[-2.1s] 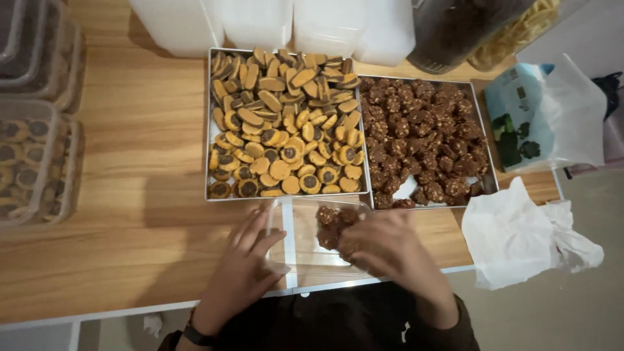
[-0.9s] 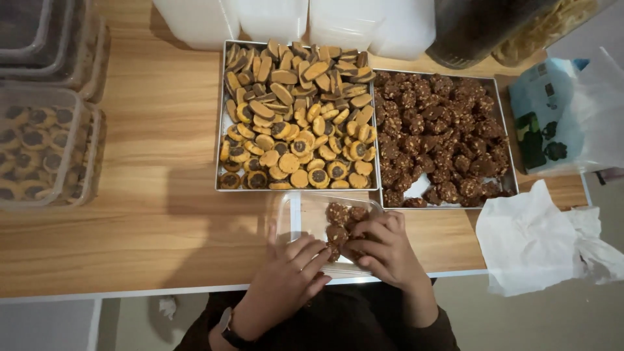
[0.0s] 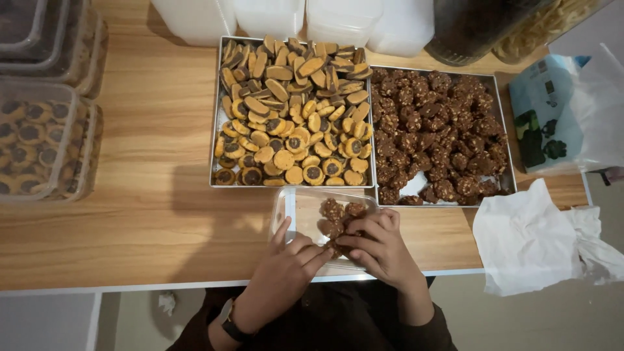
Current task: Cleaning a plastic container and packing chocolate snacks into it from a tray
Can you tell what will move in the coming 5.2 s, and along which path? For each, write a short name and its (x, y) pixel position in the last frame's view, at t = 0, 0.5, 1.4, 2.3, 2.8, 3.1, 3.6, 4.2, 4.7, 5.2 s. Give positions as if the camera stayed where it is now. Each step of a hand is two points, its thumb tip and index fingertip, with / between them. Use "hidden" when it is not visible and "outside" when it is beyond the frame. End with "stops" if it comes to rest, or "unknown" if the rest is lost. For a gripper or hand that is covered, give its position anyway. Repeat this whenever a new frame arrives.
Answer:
chocolate nut cluster: (331, 228) (326, 231) hidden (299, 230) stops
chocolate nut cluster: hidden hidden hidden hidden hidden hidden hidden (400, 98) (337, 231) (336, 228)
left hand: (317, 261)/(329, 250) (339, 272)/(328, 229) (303, 242)/(304, 230) (171, 172)/(158, 161) (177, 173)/(165, 161) (177, 175)/(167, 162) (181, 191)/(171, 170) (186, 189)/(175, 172) (187, 191)/(178, 175) (266, 228)/(283, 213)
right hand: (352, 252)/(337, 241) (352, 251)/(343, 240) (421, 251)/(395, 244) (411, 163)/(410, 149) (392, 147)/(403, 146) (408, 136)/(414, 133) (404, 115)/(391, 94) (398, 110)/(396, 96) (340, 239)/(335, 223) (352, 234)/(339, 221)

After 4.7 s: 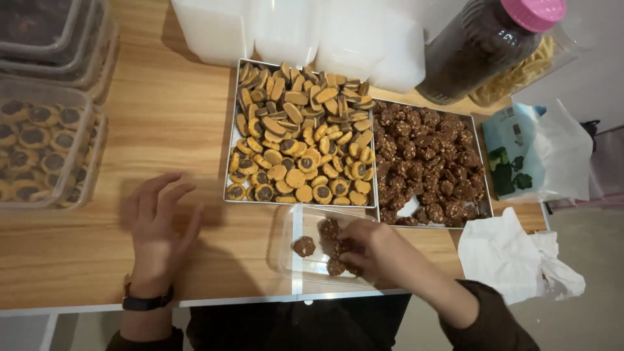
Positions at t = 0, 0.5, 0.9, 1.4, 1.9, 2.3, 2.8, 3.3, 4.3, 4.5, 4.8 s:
chocolate nut cluster: (303, 246) (303, 246) hidden hidden hidden hidden hidden (308, 247) (315, 226) stops
left hand: (197, 203)/(191, 187) (275, 242)/(294, 227) (318, 253)/(327, 235) (323, 247)/(331, 224) (341, 269)/(337, 220) (342, 269)/(342, 224) (341, 261)/(341, 235) (297, 255)/(319, 232) (308, 234)/(309, 225) (315, 234)/(315, 223) (315, 232)/(311, 222)
right hand: (343, 254)/(338, 239) (353, 249)/(342, 236) (342, 254)/(336, 243) (381, 240)/(377, 234) (377, 238)/(376, 226) (374, 239)/(372, 229) (375, 239)/(372, 232) (376, 237)/(374, 230) (371, 237)/(369, 231) stops

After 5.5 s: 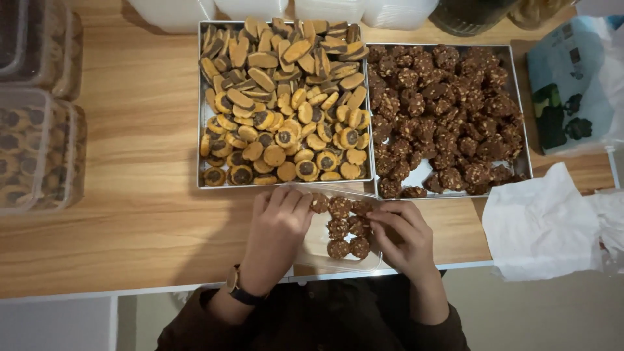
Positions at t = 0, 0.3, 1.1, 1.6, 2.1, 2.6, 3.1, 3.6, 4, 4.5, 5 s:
chocolate nut cluster: hidden hidden hidden hidden (476, 176) (295, 230) (298, 225) (305, 226) (305, 226) (313, 225) (315, 224)
left hand: (314, 212)/(310, 197) (271, 212)/(258, 202) (205, 196)/(176, 179) (203, 195)/(182, 182) (204, 195)/(182, 181) (208, 196)/(187, 178) (210, 199)/(195, 181) (219, 217)/(218, 208) (292, 237)/(294, 203) (300, 230)/(312, 192) (321, 236)/(319, 190)
right hand: (371, 221)/(368, 214) (371, 224)/(370, 212) (461, 182)/(459, 170) (475, 184)/(483, 163) (477, 183)/(476, 170) (300, 241)/(302, 226) (300, 239)/(301, 220) (321, 239)/(327, 220) (389, 222)/(399, 200) (377, 217)/(389, 189) (372, 218)/(386, 190)

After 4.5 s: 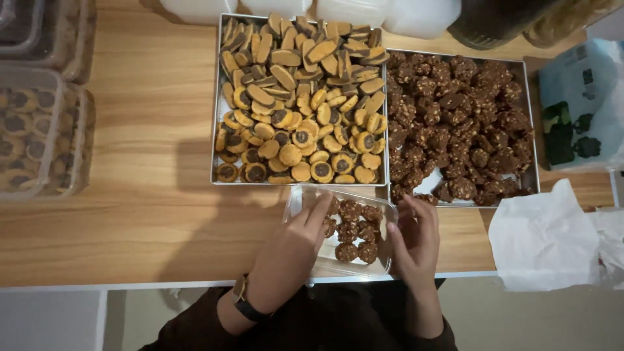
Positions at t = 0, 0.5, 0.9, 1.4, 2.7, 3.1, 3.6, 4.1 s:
left hand: (313, 231)/(329, 193) (334, 238)/(334, 192) (322, 241)/(334, 198) (330, 240)/(337, 203) (236, 207)/(214, 220) (200, 180)/(158, 179) (203, 184)/(171, 175) (202, 187)/(173, 176)
right hand: (392, 223)/(406, 195) (386, 223)/(403, 196) (384, 224)/(403, 197) (383, 225)/(402, 197) (395, 230)/(405, 202) (516, 186)/(518, 176) (486, 168)/(492, 147) (484, 180)/(483, 163)

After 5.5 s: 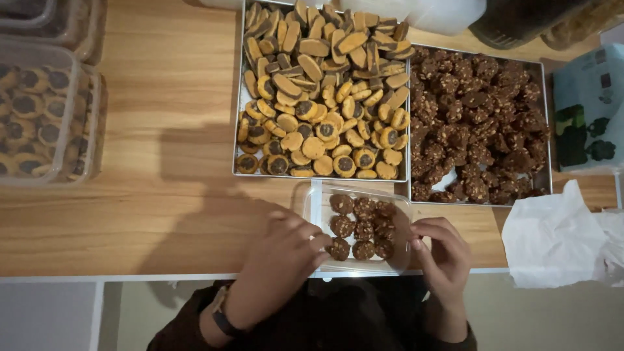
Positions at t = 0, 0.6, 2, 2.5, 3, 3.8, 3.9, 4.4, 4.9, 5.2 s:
chocolate nut cluster: (337, 249) (345, 250) (351, 255) stops
left hand: (325, 253)/(325, 242) (348, 261)/(335, 248) (338, 264)/(342, 230) (335, 262)/(337, 231) (346, 264)/(342, 235) (349, 259)/(340, 227) (348, 254)/(338, 227) (133, 189)/(141, 188) (174, 173)/(157, 162) (177, 174)/(157, 165)
right hand: (413, 239)/(410, 230) (408, 234)/(404, 227) (429, 229)/(426, 222) (435, 220)/(438, 201) (427, 219)/(433, 198) (437, 221)/(444, 202) (457, 225)/(464, 213) (501, 256)/(490, 230) (501, 254)/(504, 230) (509, 177)/(516, 165)

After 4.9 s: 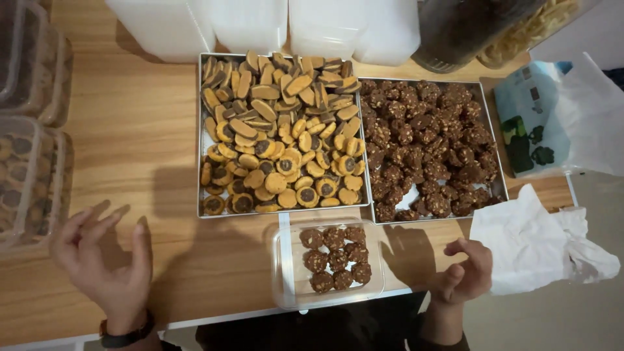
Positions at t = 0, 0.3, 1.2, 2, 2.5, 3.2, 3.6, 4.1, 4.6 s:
chocolate nut cluster: hidden hidden (458, 173) (294, 241) (298, 239) (297, 236) (296, 234) (298, 239) (298, 239)
left hand: (135, 222)/(117, 214) (138, 223)/(117, 217) (142, 224)/(127, 214) (145, 222)/(132, 216) (151, 221)/(136, 217) (152, 221)/(137, 216) (155, 222)/(139, 217) (290, 315)/(276, 265) (301, 310)/(292, 264)
right hand: (461, 266)/(462, 243) (459, 192)/(464, 180) (437, 174)/(455, 159) (294, 251)/(284, 231) (299, 254)/(295, 218) (293, 250)/(293, 238) (295, 245)/(294, 236) (454, 171)/(465, 150) (494, 157)/(493, 152)

